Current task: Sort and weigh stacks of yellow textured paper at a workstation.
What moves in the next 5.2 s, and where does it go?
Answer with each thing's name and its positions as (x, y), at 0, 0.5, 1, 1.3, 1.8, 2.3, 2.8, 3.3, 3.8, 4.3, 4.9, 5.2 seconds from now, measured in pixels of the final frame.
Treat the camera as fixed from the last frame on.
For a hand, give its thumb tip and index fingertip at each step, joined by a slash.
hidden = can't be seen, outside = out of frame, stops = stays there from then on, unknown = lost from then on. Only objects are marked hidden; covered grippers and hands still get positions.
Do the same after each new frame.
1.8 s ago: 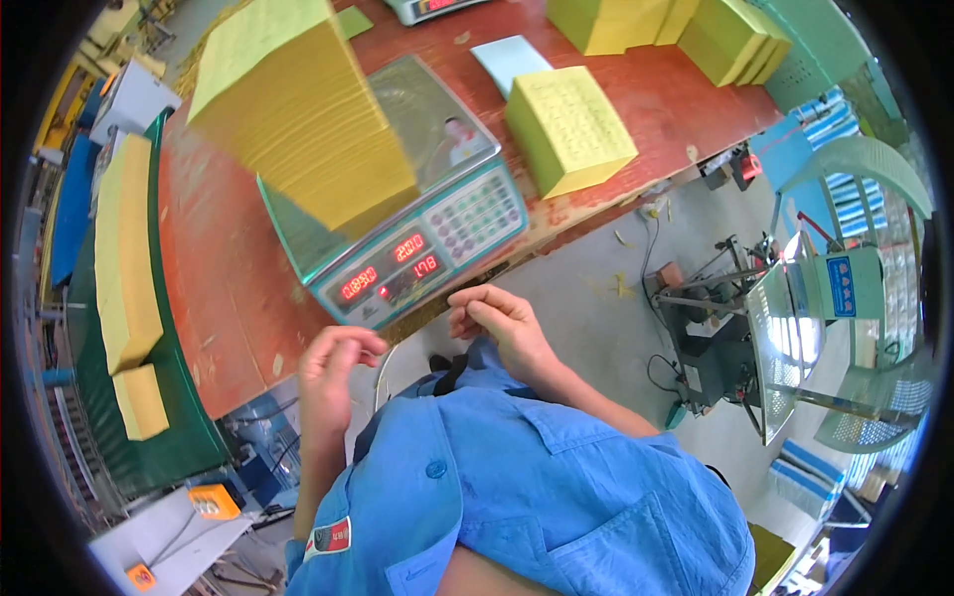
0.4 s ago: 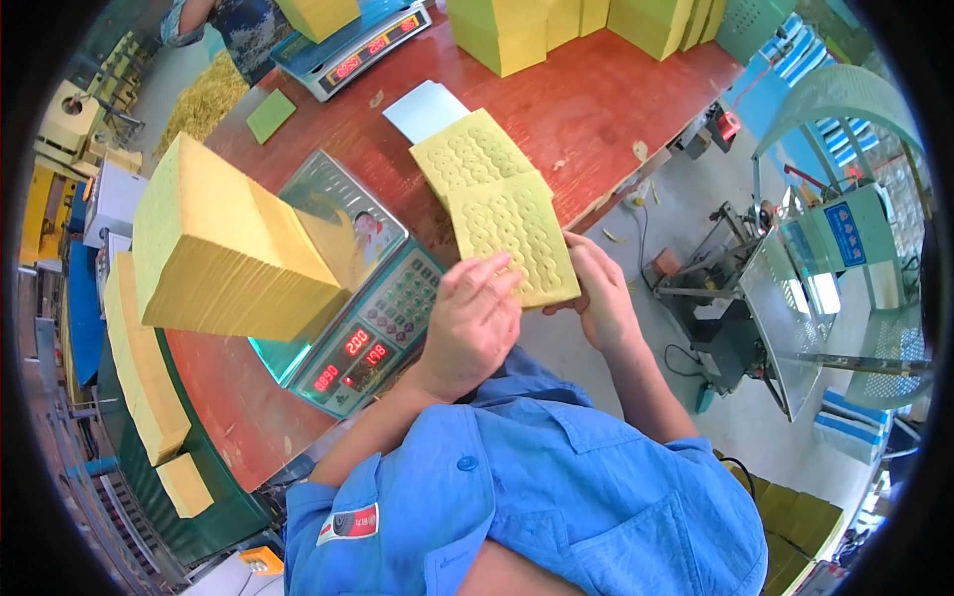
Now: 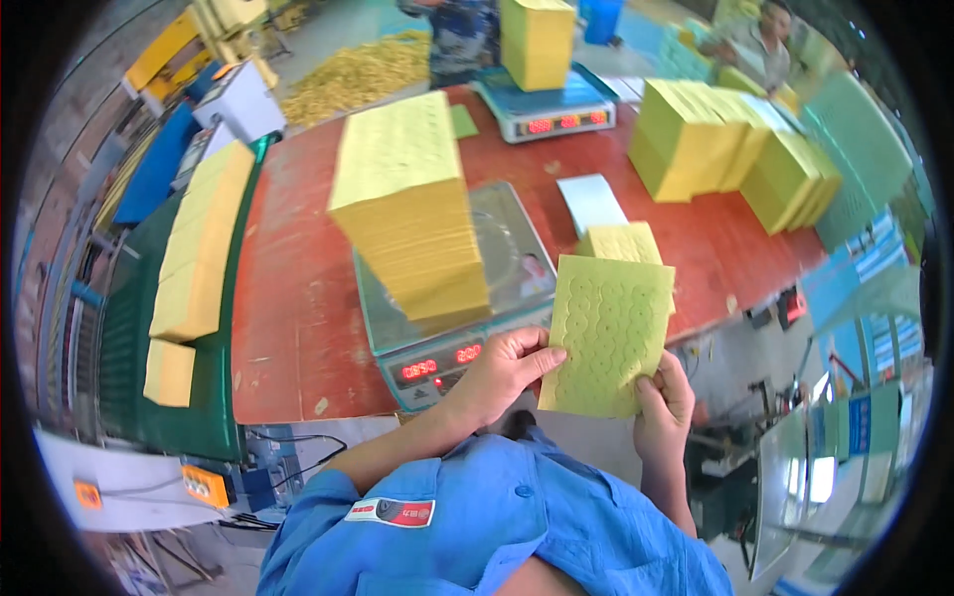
tall yellow paper stack: (405, 209) (405, 209) (405, 209) (405, 209) (405, 209) (405, 209) (405, 209) (411, 225) (410, 247) (527, 207) (735, 202) (755, 194)
thin bunch of yellow paper sheets: (607, 337) (396, 107) (400, 137) (397, 140) (389, 147) (389, 147) (389, 147) (398, 178) (384, 204) (487, 157) (750, 186) (770, 171)
left hand: (562, 350)/(569, 351) (345, 113)/(347, 140) (355, 139)/(348, 164) (354, 148)/(348, 171) (310, 302)/(316, 330) (327, 327)/(334, 353) (296, 249)/(326, 253) (355, 175)/(382, 182) (345, 202)/(376, 204) (394, 165)/(436, 161) (736, 186)/(727, 191) (755, 173)/(737, 180)
right hand: (639, 381)/(640, 348) (449, 107)/(457, 68) (447, 132)/(454, 102) (447, 135)/(452, 107) (523, 222)/(512, 203) (526, 261)/(515, 245) (499, 188)/(490, 182) (475, 194)/(452, 200) (499, 327)/(487, 327) (601, 310)/(575, 288) (751, 242)/(732, 244) (763, 238)/(758, 236)

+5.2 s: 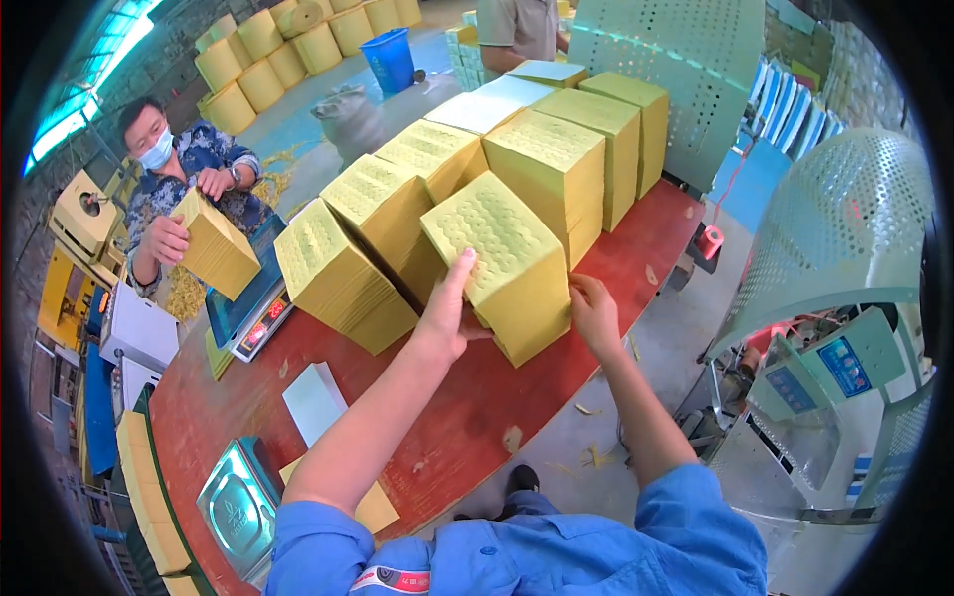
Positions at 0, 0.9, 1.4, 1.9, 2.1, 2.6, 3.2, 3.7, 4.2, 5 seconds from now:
tall yellow paper stack: (502, 265) (511, 233) stops
yellow embossed paper stack: (164, 554) (164, 554) (164, 554) (164, 554) (164, 554) (164, 554) (166, 546) (170, 540) (187, 548) (234, 594)
left hand: (462, 258)/(468, 261) (475, 261)/(487, 253) (244, 579)/(245, 557) (170, 566)/(171, 563) (160, 543)/(157, 542) (166, 540)/(161, 534) (159, 530)/(161, 532) (159, 525)/(159, 527) (175, 529)/(181, 524) (235, 593)/(217, 576)
right hand: (567, 291)/(564, 287) (528, 340)/(527, 342) (280, 576)/(280, 574) outside (207, 583)/(205, 583) (187, 545)/(186, 544) (214, 555)/(211, 553) (217, 559)/(214, 558) (220, 557)/(216, 556) outside

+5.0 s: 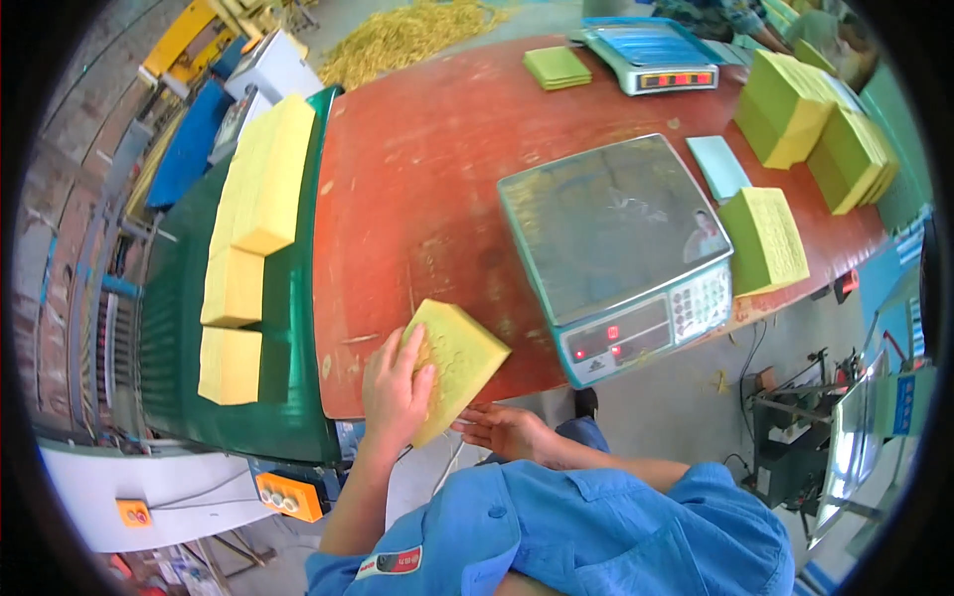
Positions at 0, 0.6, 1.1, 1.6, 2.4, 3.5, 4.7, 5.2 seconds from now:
yellow embossed paper stack: (447, 370) (516, 320) (649, 180) (632, 196) (650, 189) stops
yellow embossed paper stack: (265, 216) (265, 216) (265, 216) (265, 216) (273, 213) (417, 284) (423, 381) (430, 392)
left hand: (433, 371)/(422, 329) (519, 252)/(501, 222) (581, 198)/(614, 186) (329, 288)/(346, 276) (262, 199)/(251, 204) (435, 259)/(428, 238) (416, 418)/(419, 396) (405, 429)/(424, 406)
right hand: (488, 411)/(467, 402) (593, 357)/(594, 335) (673, 158)/(661, 124) (660, 207)/(640, 169) (446, 331)/(434, 327) (437, 316)/(421, 300) (462, 411)/(457, 359) (507, 397)/(508, 383)

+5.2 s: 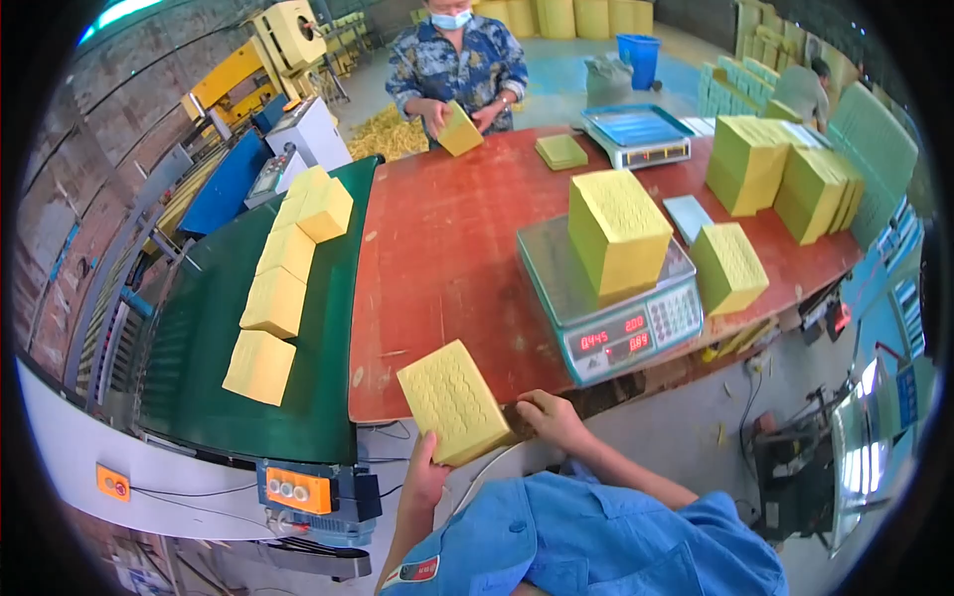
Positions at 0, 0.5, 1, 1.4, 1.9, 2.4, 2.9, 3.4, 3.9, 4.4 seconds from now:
yellow embossed paper stack: (617, 232) (617, 232) (617, 232) (617, 232) (617, 232) (614, 263) (624, 259) stops
yellow embossed paper stack: (453, 402) (456, 410) (597, 210) (626, 175) (630, 178) (611, 184) stops
left hand: (427, 436)/(444, 423) (421, 443)/(443, 427) (519, 250)/(538, 246) (585, 163)/(582, 189) (585, 166)/(573, 195) (566, 219)/(563, 214) (565, 296)/(569, 291) (602, 478)/(598, 464) (605, 488)/(600, 474) (638, 467)/(635, 453)
right hand: (518, 407)/(519, 401) (499, 414)/(488, 414) (635, 239)/(611, 240) (644, 187)/(626, 196) (644, 197)/(626, 202) (639, 190)/(615, 186) (685, 278)/(668, 265) (579, 498)/(577, 486) (569, 526)/(576, 517) (628, 455)/(623, 453)

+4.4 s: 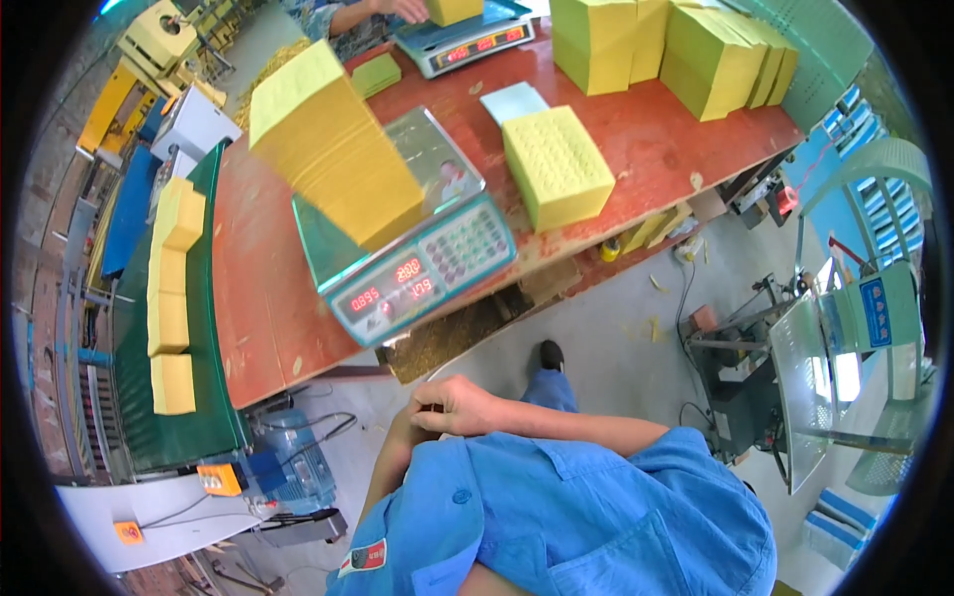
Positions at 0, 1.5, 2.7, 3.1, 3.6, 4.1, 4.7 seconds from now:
yellow embossed paper stack: (370, 197) (358, 257) (561, 112) (680, 131) (671, 117) (691, 109) (689, 100)
yellow embossed paper stack: (313, 116) (315, 173) (426, 59) (653, 84) (659, 60) (685, 51) (676, 44)
left hand: (464, 420)/(465, 402) (271, 149)/(307, 149) (310, 79)/(366, 66) (630, 67)/(627, 84) (666, 51)/(639, 50) (682, 103)/(699, 60) (679, 91)/(693, 47)
right hand: (421, 419)/(420, 415) (401, 155)/(391, 161) (595, 141)/(567, 128) (683, 142)/(664, 135) (692, 130)/(681, 129) (670, 155)/(671, 150) (670, 136)/(672, 135)

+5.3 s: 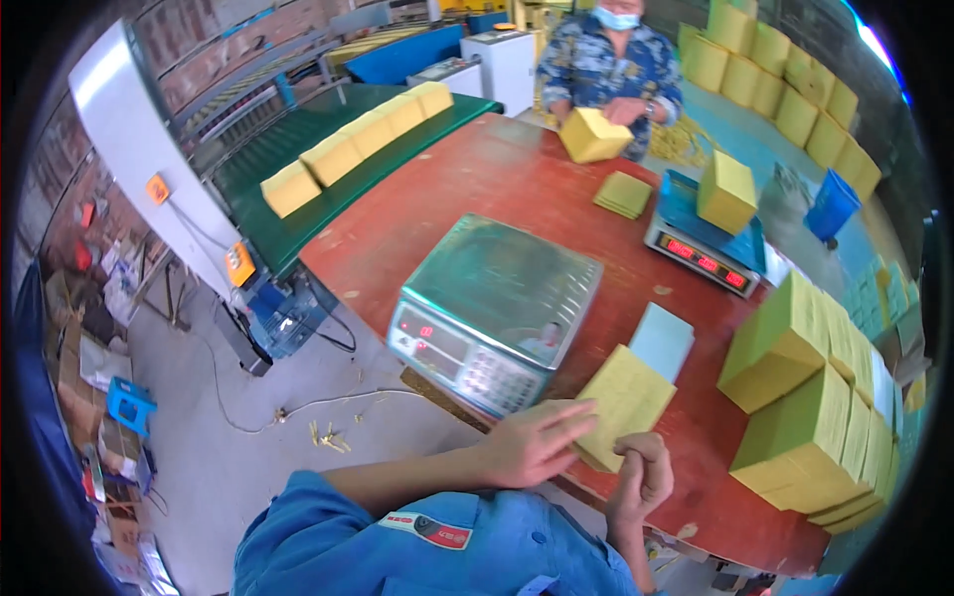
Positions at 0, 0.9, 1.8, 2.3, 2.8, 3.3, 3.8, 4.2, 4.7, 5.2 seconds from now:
yellow embossed paper stack: (289, 188) (289, 188) (304, 195) (320, 278) (434, 298) (511, 250) (485, 242) (500, 255) (503, 262) (503, 262)
left hand: (571, 456)/(596, 422) (259, 265)/(260, 256) (302, 188)/(306, 192) (317, 264)/(321, 263) (417, 281)/(428, 242) (492, 257)/(509, 266) (460, 244)/(466, 197) (482, 275)/(496, 239) (381, 251)/(388, 216) (310, 151)/(308, 151)
right hand: (631, 454)/(625, 451) (292, 284)/(288, 283) (314, 301)/(312, 302) (337, 299)/(336, 294) (458, 336)/(482, 312) (520, 245)/(540, 226) (489, 273)/(505, 249) (456, 338)/(455, 325) (366, 289)/(361, 282) (343, 282)/(343, 275)

